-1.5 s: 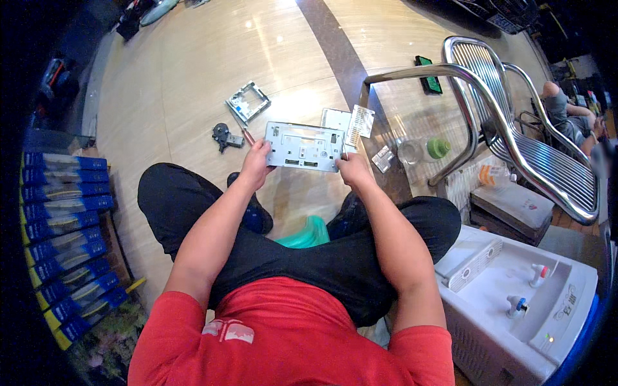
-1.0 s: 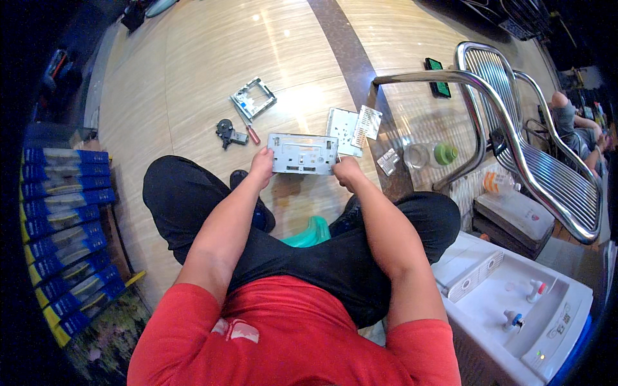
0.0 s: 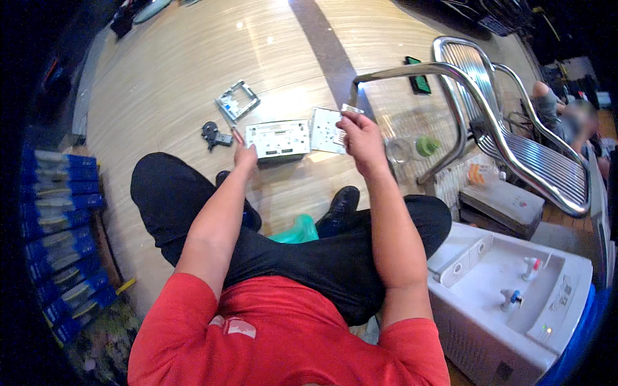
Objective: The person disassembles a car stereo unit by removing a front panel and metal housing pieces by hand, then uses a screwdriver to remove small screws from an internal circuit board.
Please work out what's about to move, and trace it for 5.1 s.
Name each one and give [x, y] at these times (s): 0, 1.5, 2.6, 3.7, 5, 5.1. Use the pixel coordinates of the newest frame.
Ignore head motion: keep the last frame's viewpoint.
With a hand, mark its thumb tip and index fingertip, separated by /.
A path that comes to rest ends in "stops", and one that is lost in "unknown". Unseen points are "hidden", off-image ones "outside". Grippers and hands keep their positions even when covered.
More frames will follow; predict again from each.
black stereo front panel with green circuit board: [417, 75] [417, 75] [423, 105] [301, 96] [299, 79] [303, 74]
thin screwdriver with dark handle: hidden hidden hidden [376, 107] [375, 87] [381, 87]
left hand: [253, 144]/[246, 141] [247, 118]/[252, 92] [251, 116]/[261, 89] [245, 92]/[275, 95] [242, 55]/[269, 48] [248, 54]/[274, 48]
right hand: [341, 119]/[339, 114] [423, 103]/[418, 105] [415, 125]/[416, 129] [358, 106]/[359, 98] [354, 82]/[349, 74] [361, 80]/[356, 73]

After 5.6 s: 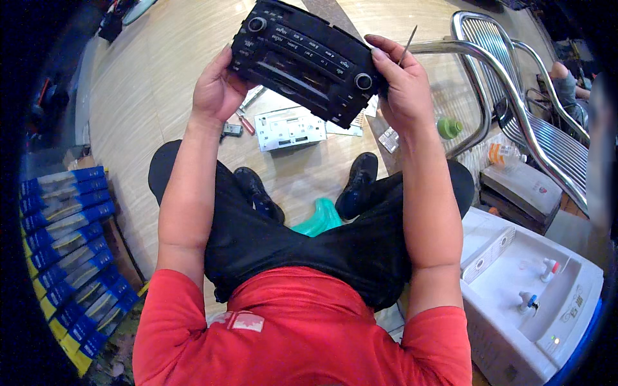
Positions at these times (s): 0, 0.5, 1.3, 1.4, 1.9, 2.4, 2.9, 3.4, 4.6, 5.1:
black stereo front panel with green circuit board: [305, 61] [324, 91] [277, 42] [268, 48] [260, 53] [283, 51] [295, 47] [300, 50] [307, 51] [296, 53]
thin screwdriver with dark handle: [402, 58] [414, 67] [406, 66] [402, 66] [371, 63] [373, 65] [389, 60] [388, 71] [390, 69] [376, 78]
left hand: [223, 50]/[249, 40] [266, 58]/[287, 62] [222, 44]/[246, 41] [223, 47]/[243, 46] [220, 50]/[238, 51] [228, 45]/[252, 45] [225, 47]/[257, 43] [239, 50]/[262, 46] [256, 59]/[270, 58] [234, 51]/[266, 58]
right hand: [374, 51]/[366, 39] [388, 60]/[381, 50] [379, 66]/[377, 58] [372, 65]/[369, 59] [340, 65]/[344, 59] [353, 68]/[362, 61] [365, 64]/[362, 70] [370, 68]/[365, 73] [369, 67]/[366, 68] [351, 84]/[352, 72]

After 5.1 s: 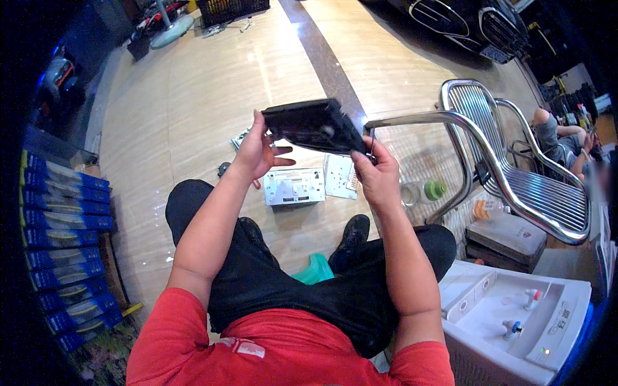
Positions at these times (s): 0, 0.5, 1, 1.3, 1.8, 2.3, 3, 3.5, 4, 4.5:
black stereo front panel with green circuit board: [314, 125] [286, 144] [286, 144] [286, 144] [308, 110] [309, 125] [303, 137] [304, 146] stops
thin screwdriver with dark handle: [373, 150] hidden hidden hidden [354, 120] [309, 138] [275, 154] [297, 148] [341, 137] [351, 181]
left hand: [259, 111]/[283, 121] [234, 107]/[267, 101] [236, 106]/[263, 98] [234, 105]/[268, 102] [236, 96]/[251, 102] [182, 97]/[207, 94] [213, 103]/[236, 103] [223, 103]/[236, 104] [262, 135]/[251, 123] [289, 207]/[287, 188]
right hand: [353, 153]/[354, 143] [334, 177]/[330, 165] [334, 178]/[329, 164] [335, 178]/[331, 161] [335, 127]/[339, 126] [322, 134]/[324, 132] [286, 153]/[286, 154] [289, 141]/[292, 141] [344, 150]/[344, 135] [354, 181]/[356, 177]

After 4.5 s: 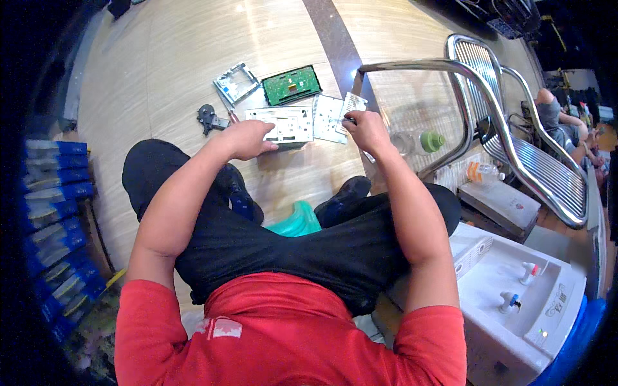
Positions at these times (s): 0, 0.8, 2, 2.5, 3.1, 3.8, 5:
thin screwdriver with dark handle: [342, 120] [313, 128] [317, 125] [315, 128] [313, 131] [312, 134] [311, 128]
left hand: [272, 146]/[270, 126] [283, 192]/[279, 175] [288, 178]/[282, 158] stops
right hand: [346, 120]/[348, 116] [320, 124]/[323, 125] [320, 126]/[322, 128] [318, 129]/[320, 129] [318, 134]/[317, 133] stops

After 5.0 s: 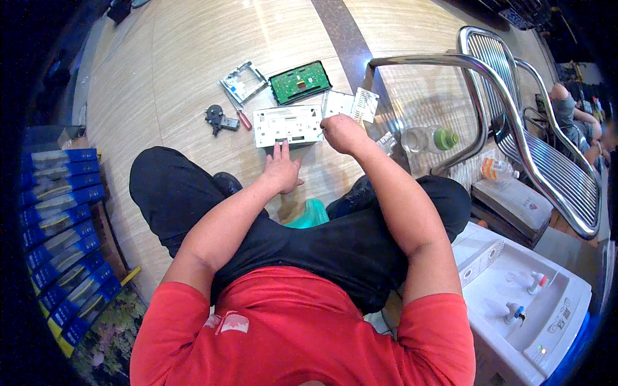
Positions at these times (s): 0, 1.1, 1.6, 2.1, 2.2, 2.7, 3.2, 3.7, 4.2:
left hand: [300, 182]/[296, 161] [299, 182]/[295, 162] [300, 181]/[293, 161] [301, 181]/[295, 163] [301, 181]/[296, 163] [300, 180]/[294, 161] [300, 180]/[292, 163] [300, 179]/[292, 162] [298, 141]/[295, 137]

